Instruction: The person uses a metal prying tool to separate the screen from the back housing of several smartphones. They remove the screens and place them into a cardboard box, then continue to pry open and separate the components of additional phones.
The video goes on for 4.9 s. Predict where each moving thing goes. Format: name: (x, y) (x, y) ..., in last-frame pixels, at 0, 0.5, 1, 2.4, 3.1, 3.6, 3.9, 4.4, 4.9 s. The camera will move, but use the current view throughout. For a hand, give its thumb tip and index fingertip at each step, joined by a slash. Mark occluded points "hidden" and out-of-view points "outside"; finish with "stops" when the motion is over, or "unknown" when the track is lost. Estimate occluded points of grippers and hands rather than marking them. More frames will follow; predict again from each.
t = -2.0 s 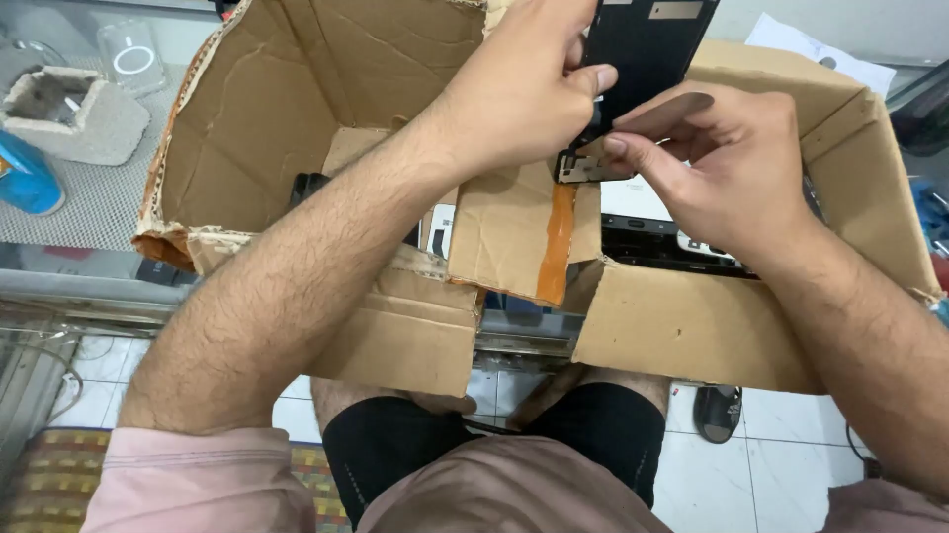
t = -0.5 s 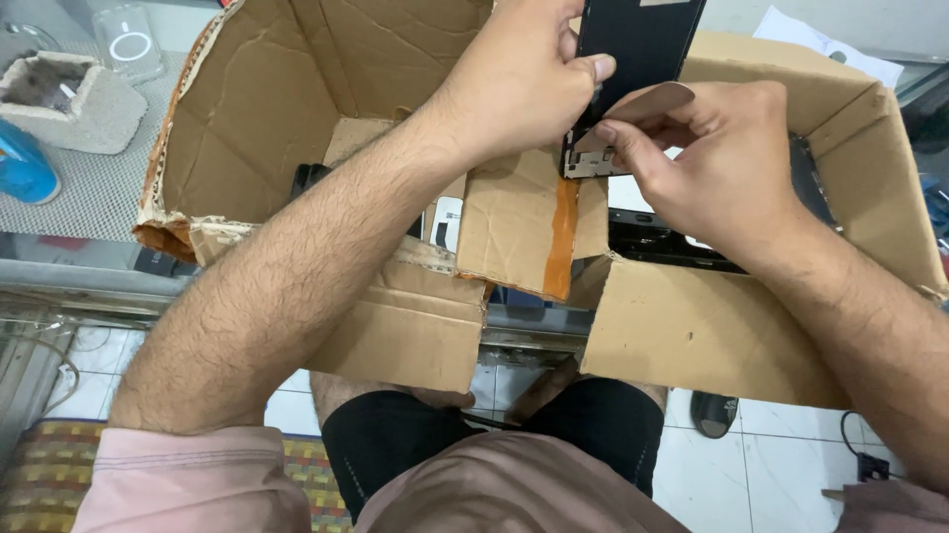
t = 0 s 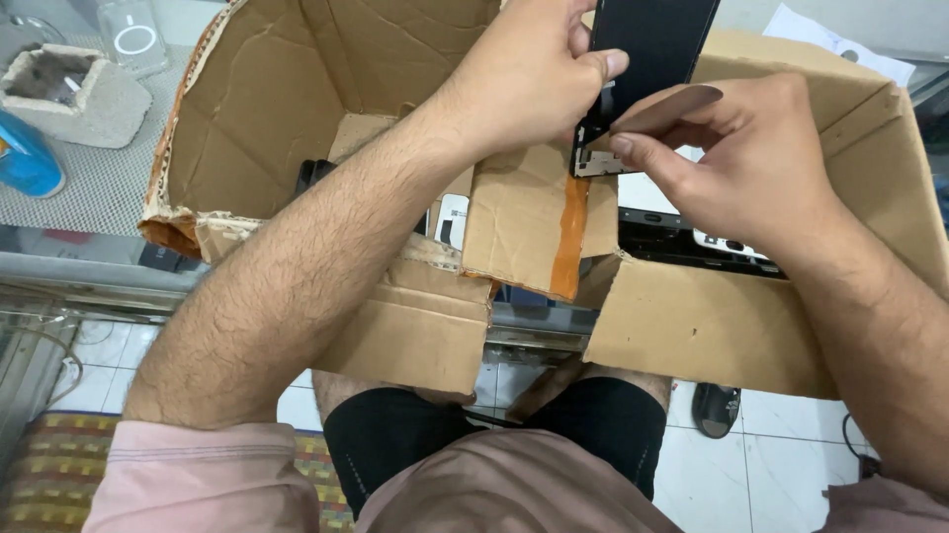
flat metal prying tool: (663, 113) (658, 112) (637, 116) (654, 114) (634, 121) (641, 103) (633, 123) (641, 107) (630, 141)
right hand: (618, 136)/(614, 142) (616, 131)/(607, 136) (610, 127)/(587, 125) (621, 136)/(607, 141) (620, 131)/(588, 126) (602, 132)/(614, 165) (611, 136)/(592, 142) (605, 135)/(609, 167) (614, 134)/(591, 145)

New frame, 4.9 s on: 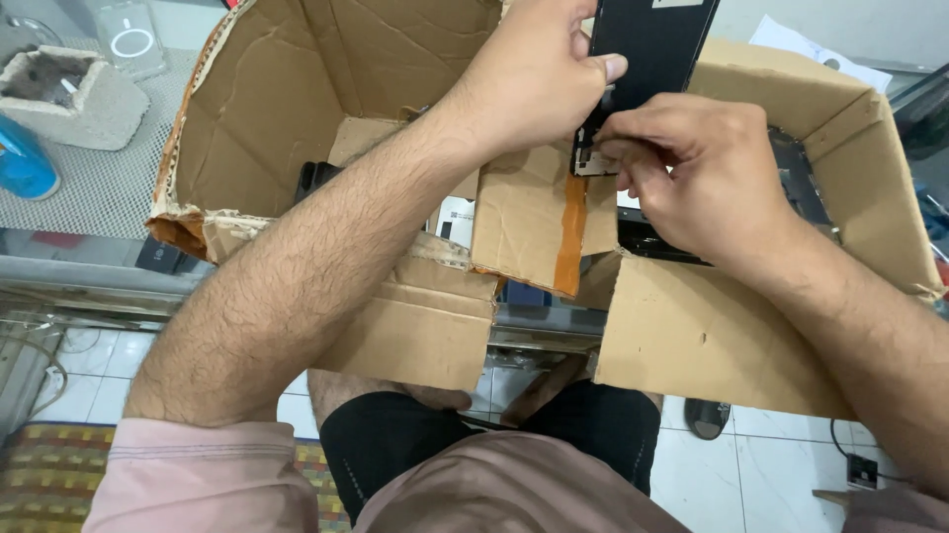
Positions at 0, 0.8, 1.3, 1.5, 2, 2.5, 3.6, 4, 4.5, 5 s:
flat metal prying tool: (635, 142) (635, 169) (612, 199) (615, 182) (658, 173) (720, 141) (636, 195) (615, 192) (607, 177) (707, 127)
left hand: (616, 64)/(604, 61) (614, 60)/(603, 61) (616, 56)/(623, 49) (615, 59)/(613, 56) (615, 59)/(618, 56) (616, 58)/(624, 49) (612, 57)/(599, 60) (616, 58)/(613, 50) (615, 59)/(600, 59) (616, 56)/(609, 70)
right hand: (619, 136)/(597, 146) (672, 152)/(633, 157) (607, 162)/(589, 151) (619, 162)/(594, 158) (618, 147)/(616, 150) (639, 156)/(648, 150) (618, 173)/(614, 155) (605, 161)/(590, 151) (611, 157)/(597, 148) (659, 131)/(661, 141)

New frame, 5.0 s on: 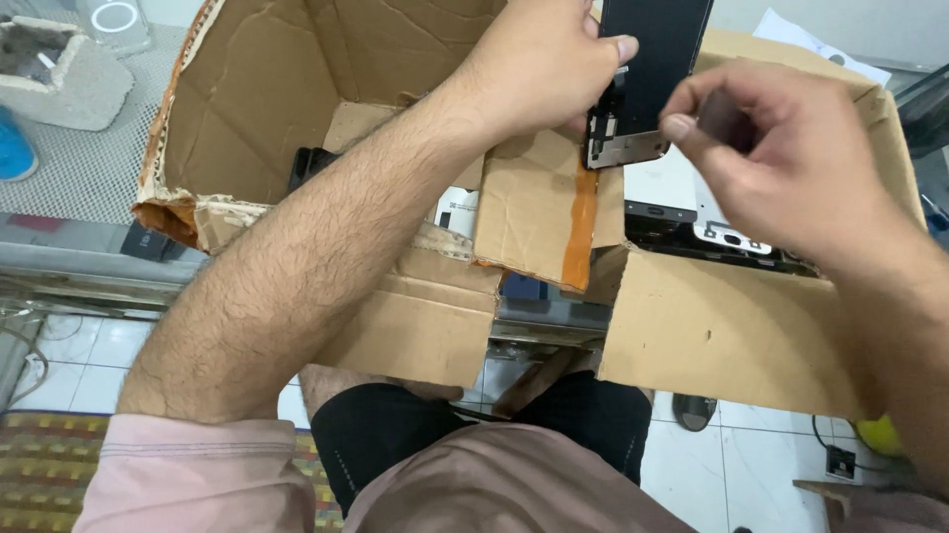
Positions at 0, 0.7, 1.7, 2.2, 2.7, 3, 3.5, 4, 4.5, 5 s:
black phone screen with silver bottom plate: (649, 56) (646, 52) (642, 49) (642, 48) (648, 58) (647, 61) (652, 65) (666, 71) (677, 72) (812, 128)
flat metal prying tool: (721, 121) (609, 174) (605, 177) (596, 178) (758, 98) (790, 90) (787, 139) (787, 157) (766, 111) (940, 127)
left hand: (629, 46)/(621, 60) (626, 42)/(594, 48) (614, 41)/(596, 56) (617, 43)/(609, 53) (632, 41)/(622, 50) (633, 45)/(603, 67) (634, 49)/(604, 61) (641, 55)/(614, 74) (651, 54)/(671, 41) (671, 68)/(664, 22)
right hand: (670, 125)/(672, 135) (629, 159)/(604, 148) (609, 160)/(607, 145) (613, 146)/(620, 147) (702, 118)/(701, 130) (725, 142)/(715, 148) (760, 168)/(747, 162) (757, 180)/(782, 163) (717, 125)/(742, 155) (872, 145)/(877, 143)

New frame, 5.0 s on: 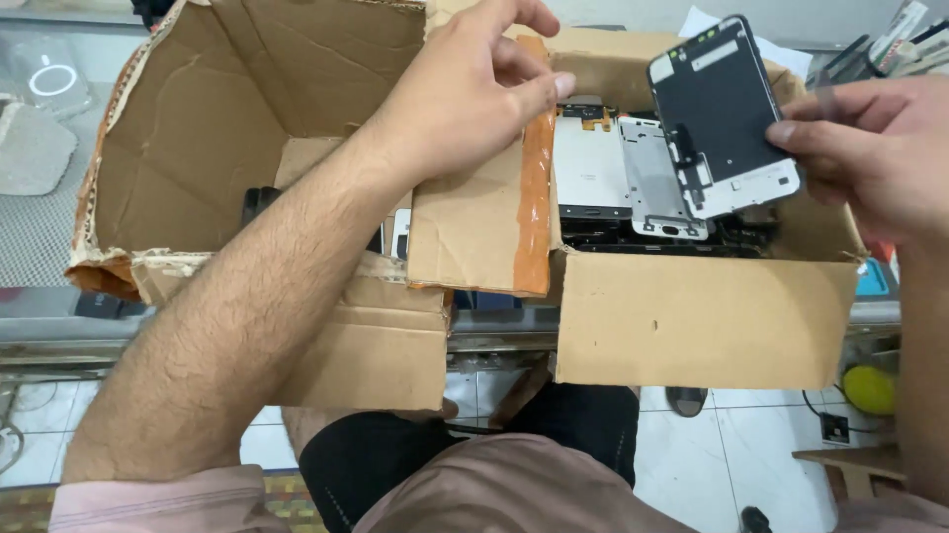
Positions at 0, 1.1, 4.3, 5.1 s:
black phone screen with silver bottom plate: (722, 118) (745, 178) hidden hidden
flat metal prying tool: (830, 107) (772, 168) hidden (676, 233)
left hand: (566, 82)/(555, 41) (564, 120)/(559, 120) (315, 257)/(316, 288) (310, 252)/(322, 248)
right hand: (775, 129)/(781, 127) (771, 182)/(781, 176) (719, 230)/(719, 223) (691, 224)/(690, 217)

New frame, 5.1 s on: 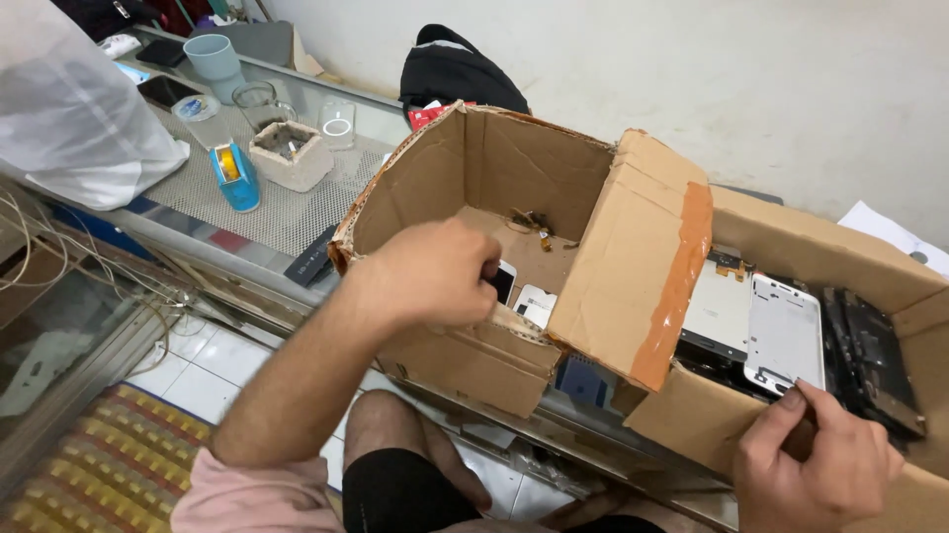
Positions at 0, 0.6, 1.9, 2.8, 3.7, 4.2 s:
flat metal prying tool: (786, 392) (788, 391) hidden (784, 239) hidden hidden
white-framed phone screen with striped black back: (501, 281) hidden (672, 220) (709, 189) (717, 199) (684, 190)
left hand: (471, 286)/(475, 288) (503, 281)/(525, 237) (651, 323)/(639, 321) (678, 204)/(695, 203) (684, 219)/(659, 232) (663, 192)/(675, 197)
right hand: (804, 389)/(804, 382) (791, 392)/(788, 386) (731, 265)/(698, 278) (726, 227)/(719, 224) (734, 230)/(737, 224) (695, 269)/(707, 217)

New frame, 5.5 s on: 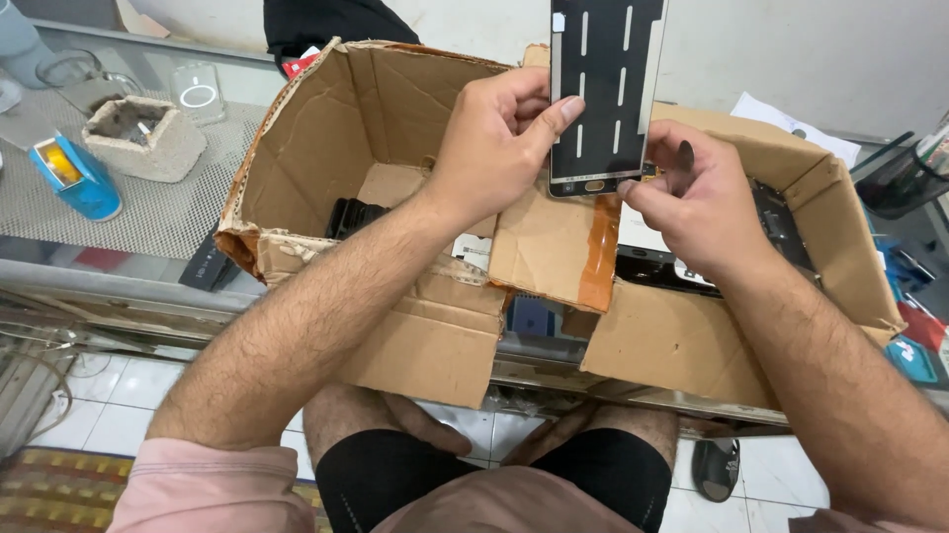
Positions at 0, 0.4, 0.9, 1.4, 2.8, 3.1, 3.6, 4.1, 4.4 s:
flat metal prying tool: (682, 166) (662, 205) (634, 259) hidden hidden (721, 199) (510, 116) (498, 135) (494, 142)
white-framed phone screen with striped black back: (605, 81) (568, 85) (550, 92) (560, 95) (698, 227) (698, 227) hidden hidden hidden
worn cardboard box with orange tape: (389, 195) (389, 195) (389, 195) (389, 195) (388, 201) (378, 202) (387, 223) (404, 218) (405, 218)
left hand: (580, 103)/(590, 100) (611, 127)/(586, 29) (542, 94)/(617, 50) (581, 70)/(609, 71) (508, 189)/(510, 159) (500, 198)/(507, 166) (459, 180)/(465, 175) (215, 374)/(210, 369) (260, 442)/(274, 448)
right hand: (625, 185)/(616, 161) (586, 209)/(599, 168) (599, 200)/(586, 197) (571, 223)/(591, 169) (756, 232)/(752, 234) (689, 208)/(721, 184) (494, 131)/(503, 104) (499, 152)/(524, 169) (496, 157)/(523, 172)

